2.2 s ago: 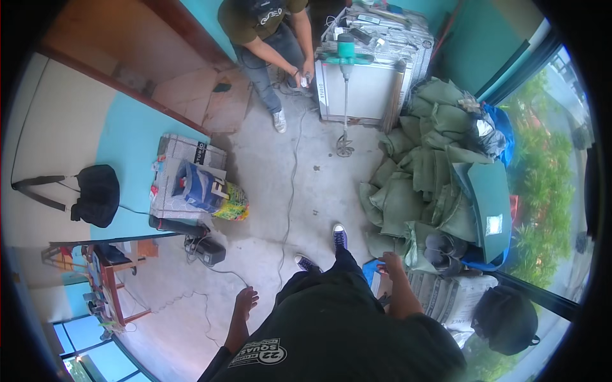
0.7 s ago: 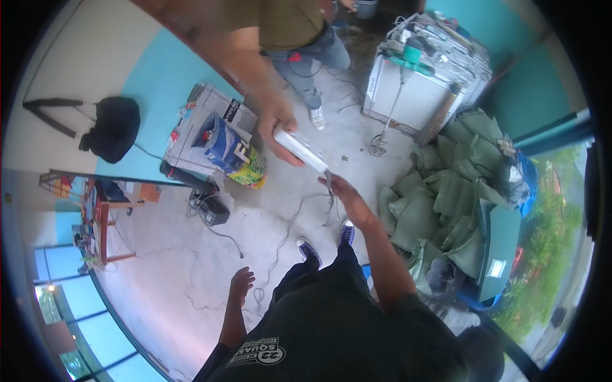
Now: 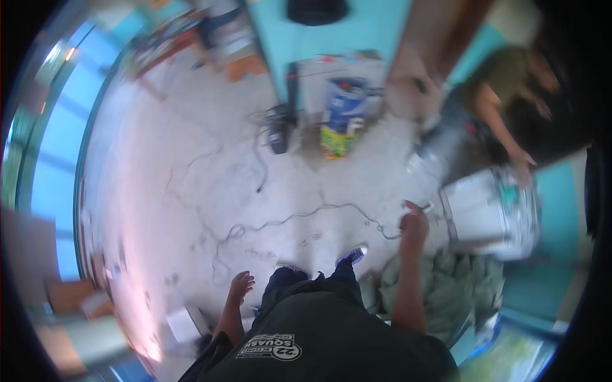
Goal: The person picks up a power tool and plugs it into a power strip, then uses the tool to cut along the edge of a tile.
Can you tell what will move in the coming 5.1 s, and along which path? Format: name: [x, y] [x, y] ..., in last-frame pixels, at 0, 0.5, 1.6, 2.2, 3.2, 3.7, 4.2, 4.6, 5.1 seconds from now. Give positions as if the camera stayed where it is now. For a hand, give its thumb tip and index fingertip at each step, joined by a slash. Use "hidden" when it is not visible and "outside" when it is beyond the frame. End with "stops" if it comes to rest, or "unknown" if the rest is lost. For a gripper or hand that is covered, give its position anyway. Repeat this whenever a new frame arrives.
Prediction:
white power strip: [426, 207] [275, 145] [114, 227] [89, 270] [111, 322] [123, 321] [136, 331] [138, 337] [133, 339]
left hand: [247, 275]/[248, 273] [234, 338]/[236, 334] [174, 319]/[176, 315] [105, 317]/[109, 315] [96, 323]/[96, 322] [100, 326]/[102, 325] [99, 321]/[100, 321] stops
right hand: [410, 214]/[403, 205] [225, 172]/[231, 171] [83, 237]/[87, 234] [69, 273]/[71, 271] [90, 317]/[91, 318] [93, 280]/[95, 279] [99, 279]/[101, 278] [103, 269]/[103, 266] [106, 277]/[106, 273]

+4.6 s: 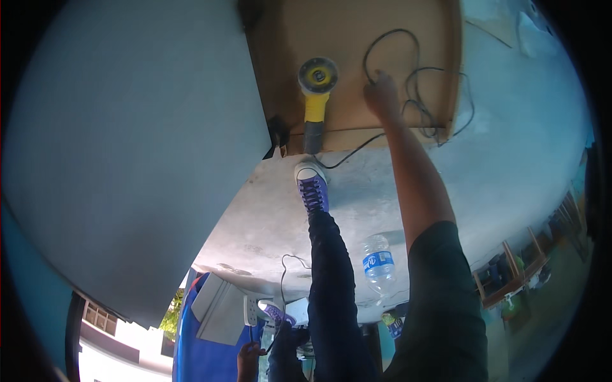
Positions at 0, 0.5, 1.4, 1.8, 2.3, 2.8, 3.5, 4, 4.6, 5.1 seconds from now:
white power strip: [250, 310] [244, 317] [222, 350] [272, 358] [251, 350] [213, 358] [148, 360] [121, 349] [116, 321] [114, 308]
yellow angle grinder with black cord: [316, 105] [316, 105] [390, 175] [420, 300] outside [140, 381] [107, 376] [90, 358] [79, 333] [73, 320]
left hand: [258, 350]/[259, 344] [256, 355]/[259, 351] [251, 369]/[251, 367] [282, 355]/[288, 351] [267, 343]/[270, 340] [226, 352]/[231, 351] [157, 356]/[157, 353] [126, 343]/[126, 341] [121, 318]/[122, 315] [117, 306]/[120, 304]
right hand: [362, 85]/[367, 73] [330, 116]/[345, 108] [392, 194]/[403, 186] [393, 283]/[405, 266] outside outside/[149, 380] outside/[111, 372] [98, 366]/[94, 354] [85, 339]/[82, 331] [78, 327]/[76, 319]

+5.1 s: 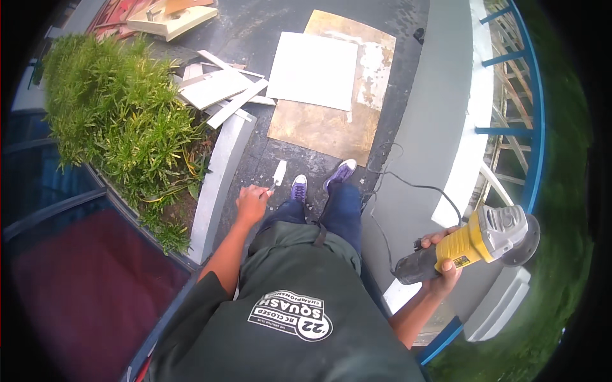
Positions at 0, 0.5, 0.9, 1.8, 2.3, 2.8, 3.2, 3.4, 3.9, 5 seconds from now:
white power strip: [279, 173] [286, 151] [295, 132] [290, 123] stops
yellow angle grinder with black cord: [466, 246] [438, 108] [390, 90] [358, 100] [357, 101] [372, 104] [392, 94] [382, 99] [393, 98] [408, 108]
left hand: [270, 194]/[266, 193] [276, 169]/[274, 172] [286, 144]/[284, 145] [334, 113]/[337, 110] [347, 108]/[353, 112] [296, 113]/[296, 115] [291, 119]/[290, 120] [287, 123]/[286, 124] [282, 129]/[281, 128] [288, 131]/[286, 130]
right hand: [446, 265]/[451, 228] [431, 114]/[425, 110] [388, 96]/[384, 90] [356, 103]/[354, 97] [353, 106]/[351, 98] [370, 108]/[369, 106] [394, 97]/[388, 87] [379, 101]/[383, 101] [393, 103]/[388, 96] [409, 110]/[409, 101]

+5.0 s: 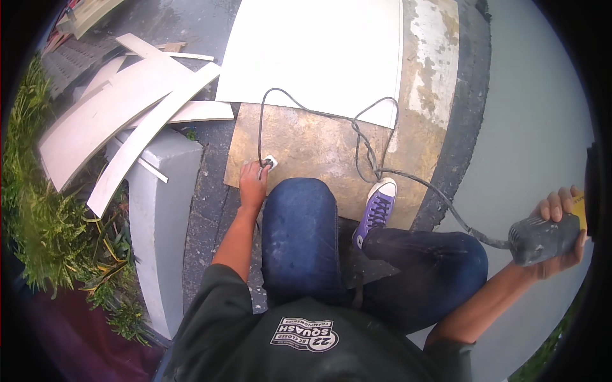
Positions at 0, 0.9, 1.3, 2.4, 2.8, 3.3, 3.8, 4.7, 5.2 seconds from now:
white power strip: [269, 164] [265, 166] [252, 164] [252, 164] [252, 164] [252, 164] [252, 164] [252, 164] [234, 158]
yellow angle grinder with black cord: [571, 220] [579, 228] [576, 238] [560, 229] [563, 230] [551, 209] hidden [506, 132] [498, 139]
left hand: [267, 168]/[262, 165] [259, 153]/[247, 136] [380, 164]/[365, 156] [508, 333]/[519, 252] [504, 321]/[517, 267] [511, 286]/[507, 211] [529, 223]/[540, 133] [234, 135]/[232, 137] [225, 146]/[220, 150]
right hand: [577, 241]/[572, 190] [576, 253]/[571, 194] [570, 265]/[570, 197] [569, 282]/[550, 154] unknown

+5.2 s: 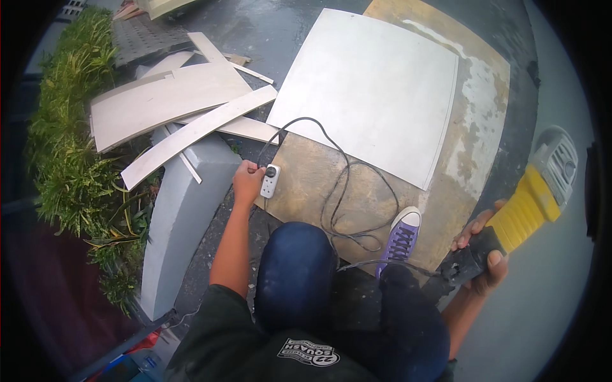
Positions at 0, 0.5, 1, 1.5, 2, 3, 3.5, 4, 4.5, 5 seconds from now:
white power strip: [270, 181] [272, 191] [218, 209] [148, 196] [163, 189] [173, 192] [164, 194] [113, 169] [110, 167] [158, 154]
yellow angle grinder with black cord: [518, 218] [518, 200] [527, 201] [570, 186] [560, 186] [477, 119] [455, 89] [461, 53] [473, 52] [506, 79]
left hand: [265, 168]/[259, 170] [268, 177]/[262, 176] [204, 199]/[201, 191] [138, 184]/[137, 178] [153, 181]/[150, 178] [160, 188]/[153, 182] [151, 196]/[147, 196] [100, 180]/[99, 178] [94, 177]/[92, 175] [145, 162]/[144, 152]
right hand: [496, 254]/[497, 198] [504, 235]/[496, 184] [503, 236]/[505, 188] [568, 204]/[560, 149] [558, 201]/[551, 146] [454, 127]/[463, 125] [443, 97]/[449, 94] [449, 63]/[454, 61] [463, 65]/[468, 66] [491, 88]/[492, 88]

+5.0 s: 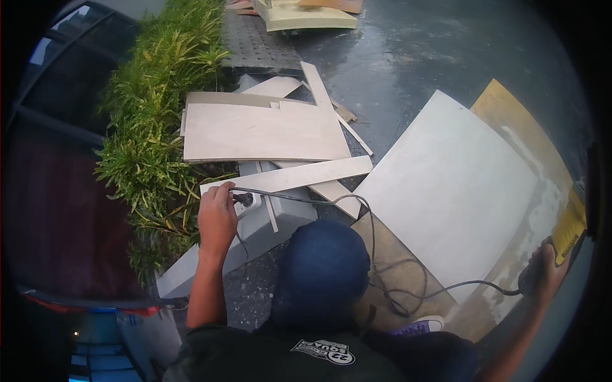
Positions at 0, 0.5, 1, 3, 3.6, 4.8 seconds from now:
yellow angle grinder with black cord: [564, 236] [557, 231] [513, 220] [518, 187] stops
left hand: [226, 194]/[228, 184] [241, 202]/[239, 192] [216, 200]/[213, 189] [417, 228]/[413, 183] unknown
right hand: [549, 244]/[550, 239] [536, 242]/[539, 236] [501, 223]/[512, 224] [507, 187]/[515, 194] stops

